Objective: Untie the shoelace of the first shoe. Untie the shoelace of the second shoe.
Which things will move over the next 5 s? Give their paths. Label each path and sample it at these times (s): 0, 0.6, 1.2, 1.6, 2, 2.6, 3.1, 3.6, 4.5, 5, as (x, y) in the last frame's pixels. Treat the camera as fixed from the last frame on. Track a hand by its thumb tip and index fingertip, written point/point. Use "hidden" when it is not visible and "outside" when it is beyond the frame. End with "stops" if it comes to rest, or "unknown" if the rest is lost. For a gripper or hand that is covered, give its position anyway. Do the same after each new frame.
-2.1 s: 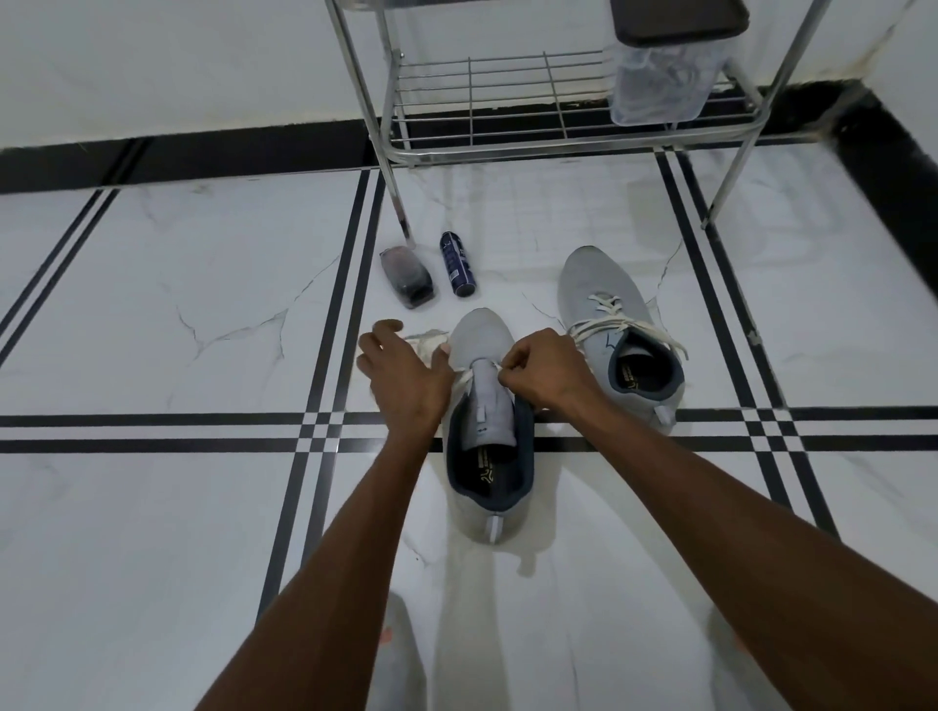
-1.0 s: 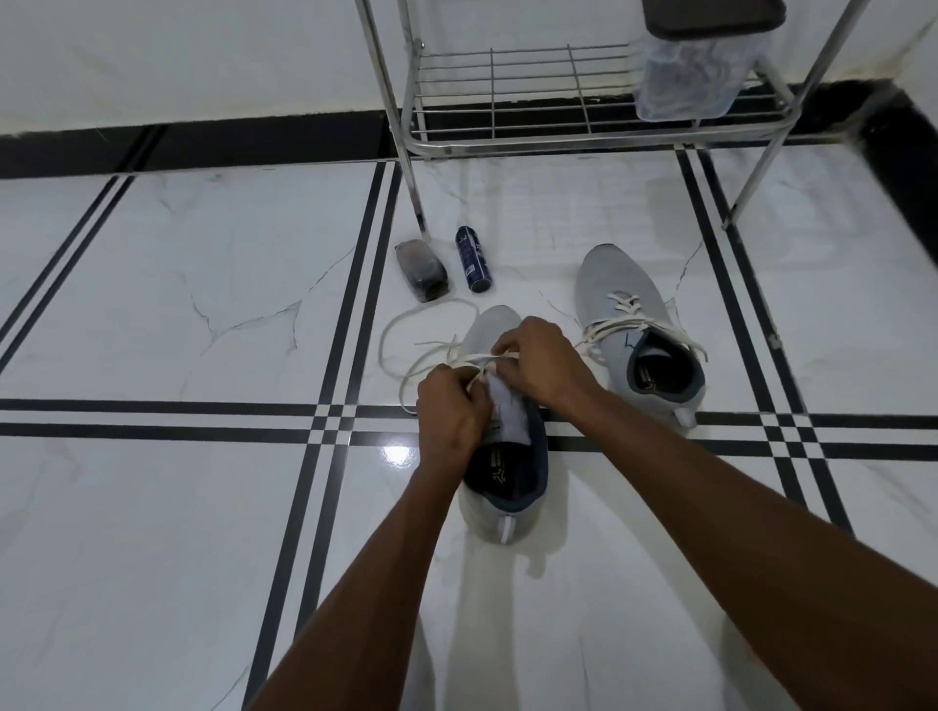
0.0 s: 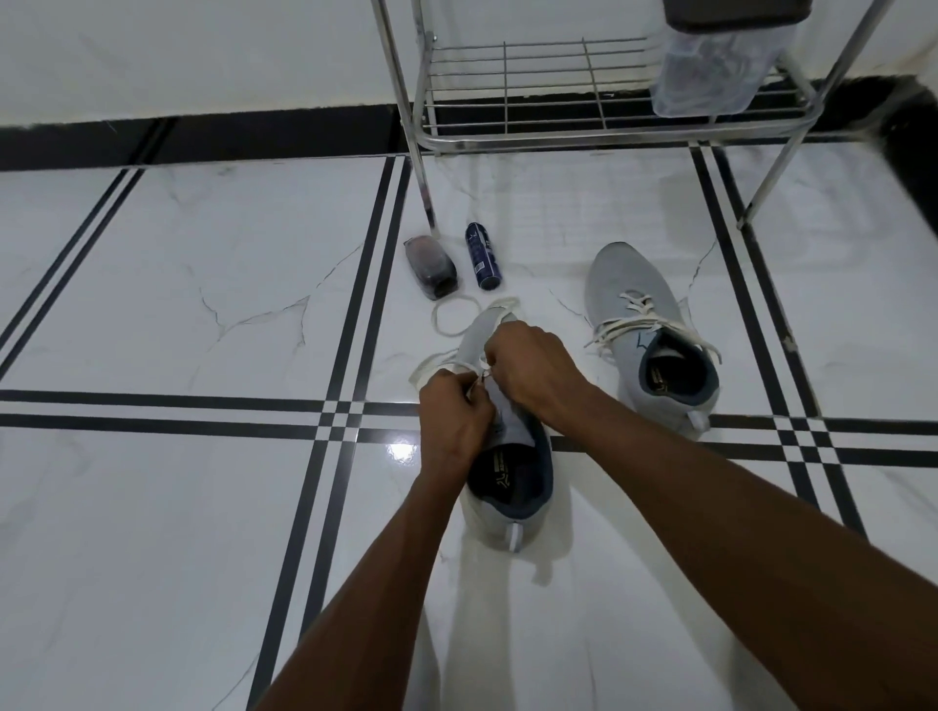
gray sneaker: (506, 425) (501, 431) (494, 434) (499, 437) (512, 430) (512, 430) (512, 430) (512, 430) (512, 430) (450, 407)
gray sneaker: (651, 337) (651, 337) (651, 337) (651, 337) (651, 337) (651, 337) (651, 337) (651, 337) (599, 354) (575, 364)
white shoelace: (460, 334) (475, 341) (528, 317) (510, 315) (559, 265) (569, 282) (698, 269) (766, 352) stops
left hand: (473, 384)/(473, 410) (477, 393)/(475, 414) (470, 398)/(474, 403) (498, 363)/(462, 322) (550, 327)/(548, 319) (581, 206)/(587, 211) (599, 252)/(603, 259) (715, 323)/(709, 319) (554, 378)/(552, 353) (473, 387)/(456, 345)
right hand: (503, 363)/(503, 373) (497, 368)/(498, 353) (573, 313)/(564, 330) (517, 311)/(525, 302) (575, 210)/(558, 227) (588, 252)/(567, 255) (744, 214)/(727, 231) (796, 324)/(786, 343) (599, 372)/(595, 347) (578, 374)/(583, 350)

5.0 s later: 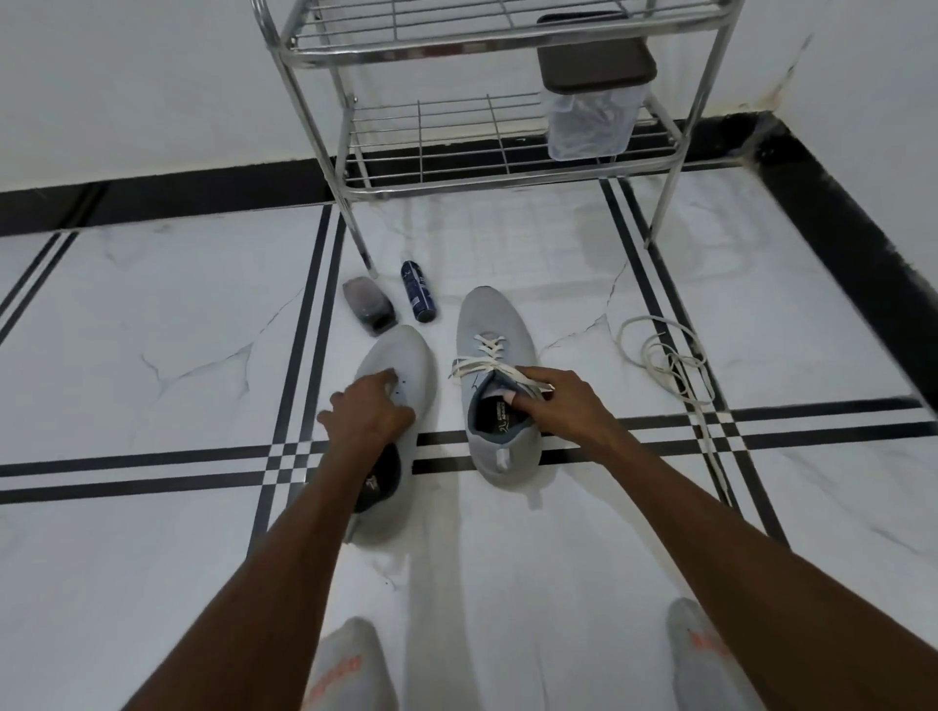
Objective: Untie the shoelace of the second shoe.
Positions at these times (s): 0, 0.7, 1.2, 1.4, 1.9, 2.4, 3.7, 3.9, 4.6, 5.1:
gray sneaker: (384, 437) (352, 424) stops
left hand: (409, 416)/(394, 377) (477, 360)/(471, 363) (444, 353)/(442, 355) (425, 349)/(435, 356) (397, 357)/(400, 359) (450, 374)/(455, 359) (465, 382)/(464, 386) (462, 388)/(467, 381) (445, 324)/(448, 339) (407, 339)/(349, 340)
right hand: (503, 393)/(509, 370) (513, 367)/(515, 372) (520, 367)/(517, 374) (522, 368)/(515, 377) (548, 390)/(546, 388) (519, 381)/(514, 369) (506, 385)/(512, 363) (523, 383)/(548, 359) (510, 331)/(512, 345) (552, 341)/(582, 344)

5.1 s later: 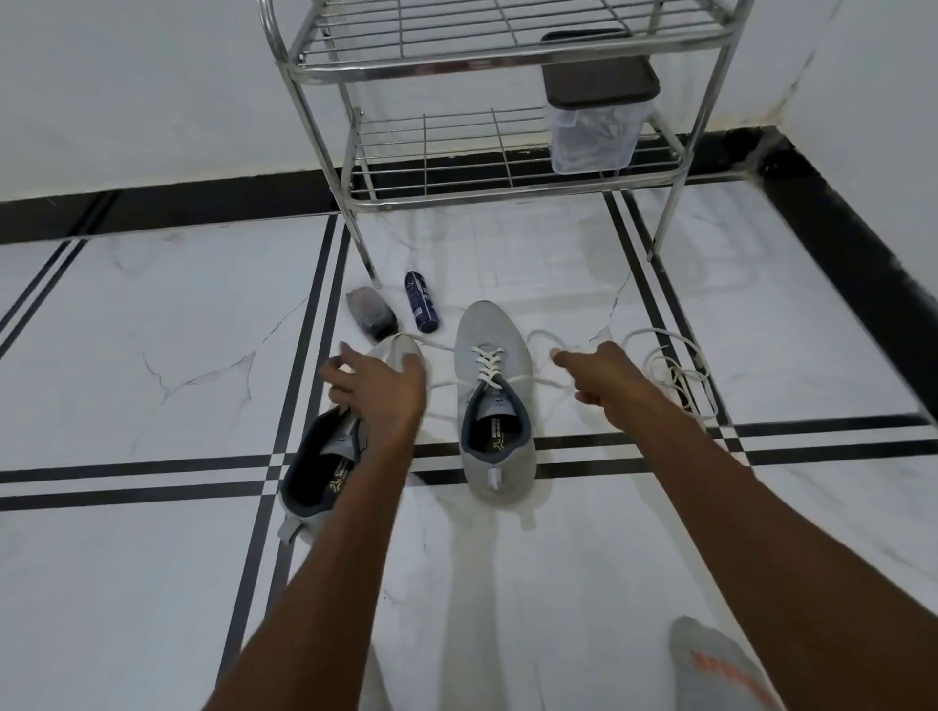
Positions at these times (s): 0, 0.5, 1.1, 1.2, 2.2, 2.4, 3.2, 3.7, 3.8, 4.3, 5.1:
left hand: (409, 350)/(351, 351) (458, 393)/(445, 367) (459, 363)/(455, 363) (428, 362)/(420, 354) (434, 364)/(439, 335) (493, 398)/(502, 369) (469, 388)/(468, 396) (463, 391)/(465, 395) (465, 394)/(467, 396) (463, 394)/(464, 398) (470, 386)/(462, 386)
right hand: (554, 353)/(584, 356) (522, 391)/(538, 374) (517, 382)/(523, 387) (519, 382)/(527, 386) (515, 377)/(525, 383) (513, 381)/(521, 384) (498, 389)/(488, 379) (491, 378)/(492, 376) (477, 396)/(479, 397) (478, 394)/(485, 394) (517, 381)/(523, 375)

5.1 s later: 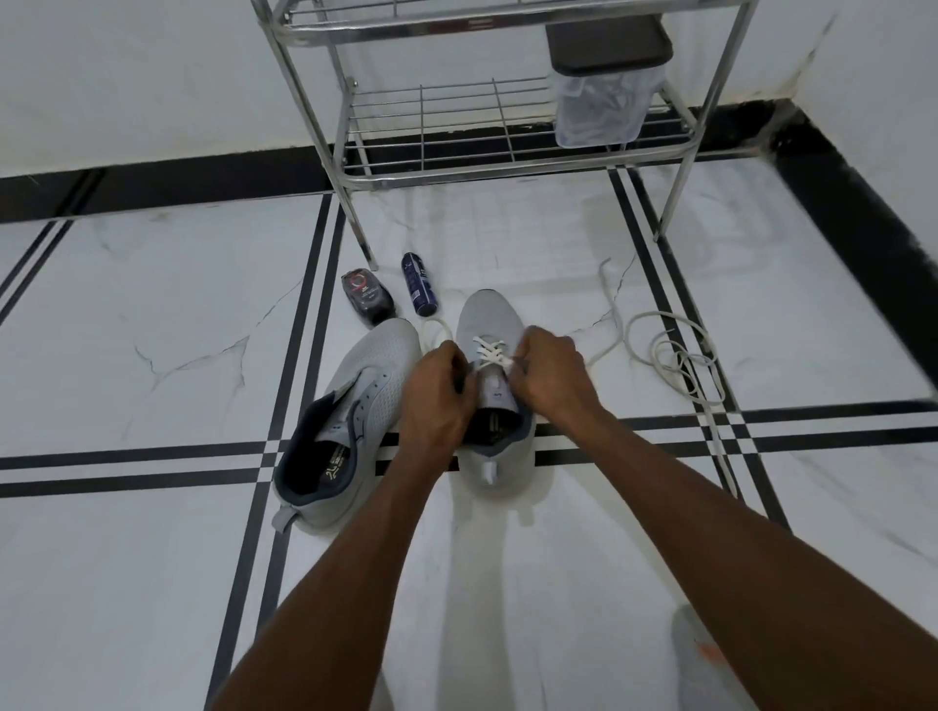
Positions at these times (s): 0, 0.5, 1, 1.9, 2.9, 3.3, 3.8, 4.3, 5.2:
gray sneaker: (494, 393) (490, 398) (493, 400) (499, 400) (503, 405) stops
left hand: (470, 371)/(462, 371) (491, 374)/(488, 368) (498, 374)/(494, 362) (404, 336)/(394, 321) (469, 375)/(469, 386) (465, 374)/(463, 389) (466, 378)/(463, 393) (478, 380)/(467, 387) (432, 342)/(425, 335)
right hand: (519, 366)/(525, 360) (513, 367)/(506, 371) (517, 366)/(518, 368) (524, 368)/(524, 371) (480, 383)/(482, 384) (566, 315)/(581, 301) (575, 309)/(572, 319) (523, 378)/(534, 371) (535, 379)/(537, 395)

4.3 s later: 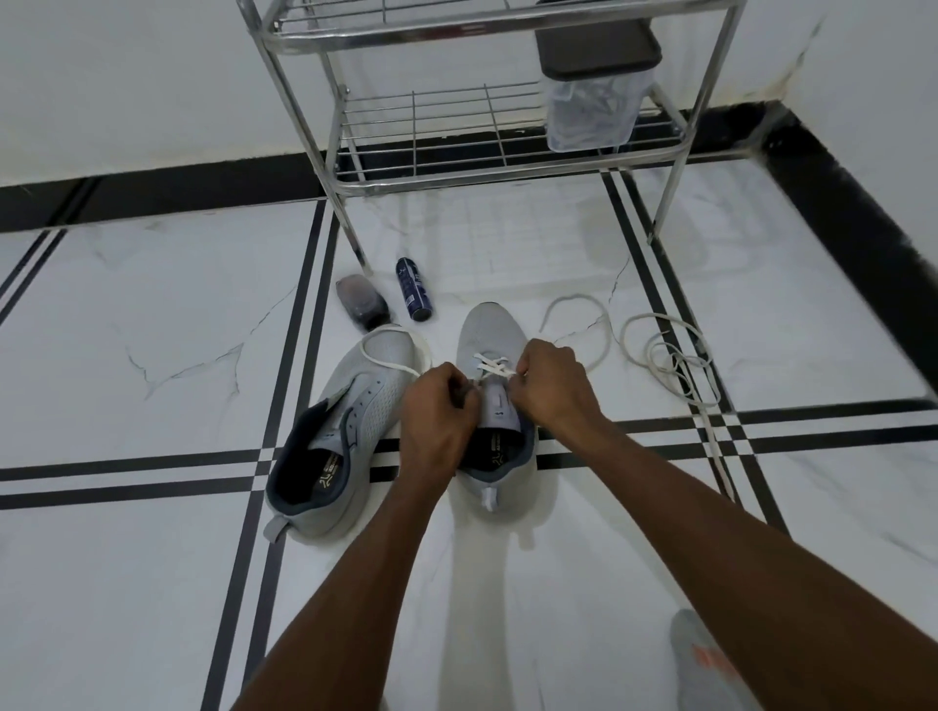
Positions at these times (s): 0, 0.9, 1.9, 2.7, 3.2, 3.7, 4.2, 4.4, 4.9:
gray sneaker: (495, 410) (496, 416) (496, 419) (500, 421) (495, 425) stops
left hand: (472, 385)/(461, 392) (426, 347)/(419, 340) (438, 346)/(439, 345) (468, 382)/(463, 396) (466, 385)/(458, 402) (465, 386)/(461, 404) (454, 390)/(447, 390) (466, 399)/(475, 377) (420, 349)/(416, 352)
right hand: (517, 382)/(529, 374) (530, 382)/(532, 399) (519, 383)/(523, 400) (561, 338)/(562, 335) (603, 306)/(604, 311) (566, 327)/(560, 329) (523, 398)/(532, 397) (514, 394)/(521, 389) (522, 390)/(530, 402)

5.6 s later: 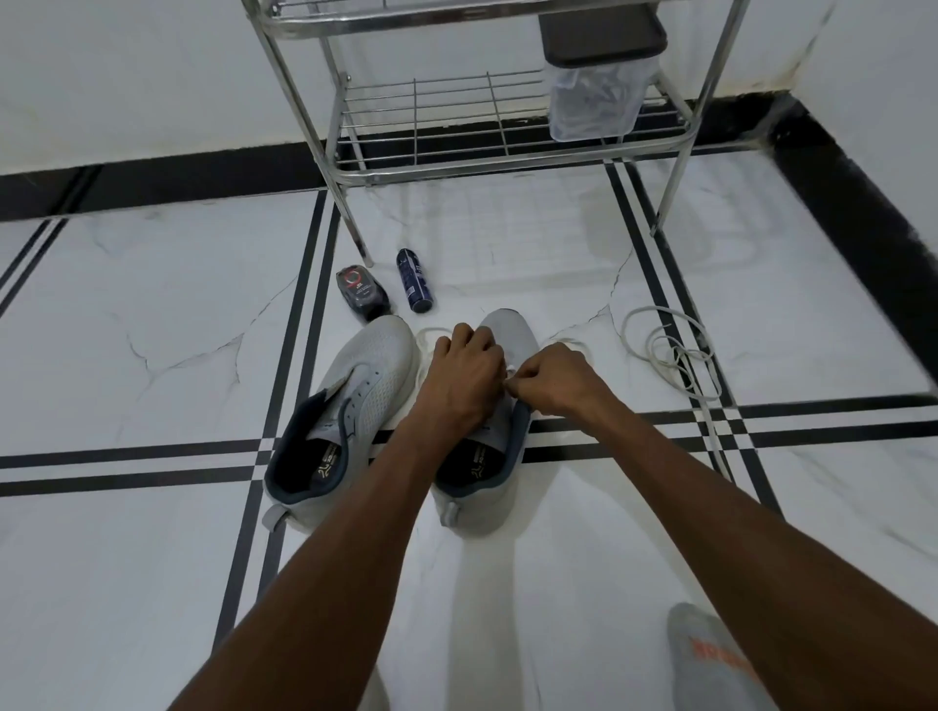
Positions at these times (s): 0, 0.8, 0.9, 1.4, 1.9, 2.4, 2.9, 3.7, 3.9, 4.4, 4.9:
gray sneaker: (485, 421) (499, 420) (501, 420) (502, 420) (504, 423) (502, 427) (498, 428) stops
white shoelace: (498, 374) (466, 366) (449, 364) (442, 354) (448, 352) (483, 372) (505, 365) (485, 366) (523, 366) (507, 357) (516, 351)
left hand: (498, 373)/(494, 360) (415, 329)/(420, 327) (378, 334)/(374, 325) (485, 389)/(475, 367) (478, 382)/(483, 382) (474, 389)/(474, 388) (468, 391)/(468, 392) (466, 396)/(466, 398) (465, 395)/(464, 400) (465, 402)/(465, 404) (468, 400)/(470, 384)
right hand: (517, 383)/(528, 400) (526, 381)/(528, 393) (528, 382)/(529, 393) (512, 389)/(496, 371) (482, 378)/(483, 377) (498, 379)/(492, 371) (546, 327)/(544, 314) (502, 357)/(507, 349) (606, 317)/(607, 312) (491, 388)/(502, 396) (521, 345)/(551, 334)

